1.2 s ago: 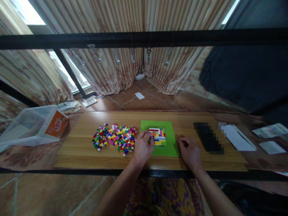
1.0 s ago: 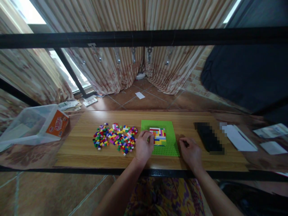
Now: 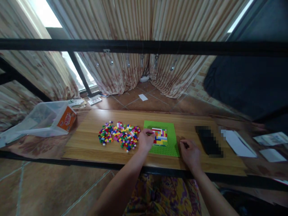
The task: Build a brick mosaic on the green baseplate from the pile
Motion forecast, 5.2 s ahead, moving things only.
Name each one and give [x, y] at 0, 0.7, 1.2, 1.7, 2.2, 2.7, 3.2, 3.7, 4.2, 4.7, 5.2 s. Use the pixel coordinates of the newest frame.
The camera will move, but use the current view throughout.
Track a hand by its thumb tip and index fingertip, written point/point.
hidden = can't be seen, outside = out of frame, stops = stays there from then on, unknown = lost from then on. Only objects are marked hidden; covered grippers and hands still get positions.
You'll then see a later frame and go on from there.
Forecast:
small pink brick: hidden hidden hidden [121, 146] [128, 144] [151, 138] [153, 135] stops
left hand: [154, 134]/[154, 133] [122, 153]/[122, 152] [128, 153]/[127, 151] [121, 149]/[122, 147] [129, 144]/[129, 143] [152, 140]/[154, 139] [152, 137]/[157, 136] [156, 135]/[159, 137] [154, 136]/[157, 135] [155, 140]/[158, 135] [153, 140]/[157, 138]

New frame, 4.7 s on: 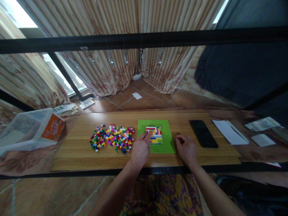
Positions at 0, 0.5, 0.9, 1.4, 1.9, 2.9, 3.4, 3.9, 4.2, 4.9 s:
small pink brick: [148, 135] [148, 136] [148, 136] [147, 143] [148, 142] [150, 134] [149, 134] stops
left hand: [149, 140]/[152, 134] [148, 140]/[152, 137] [148, 140]/[151, 139] [147, 143]/[148, 141] [151, 144]/[150, 141] [153, 135]/[155, 135] [150, 135]/[152, 134] [150, 135]/[152, 133] [151, 135]/[152, 133] [123, 158]/[123, 155]

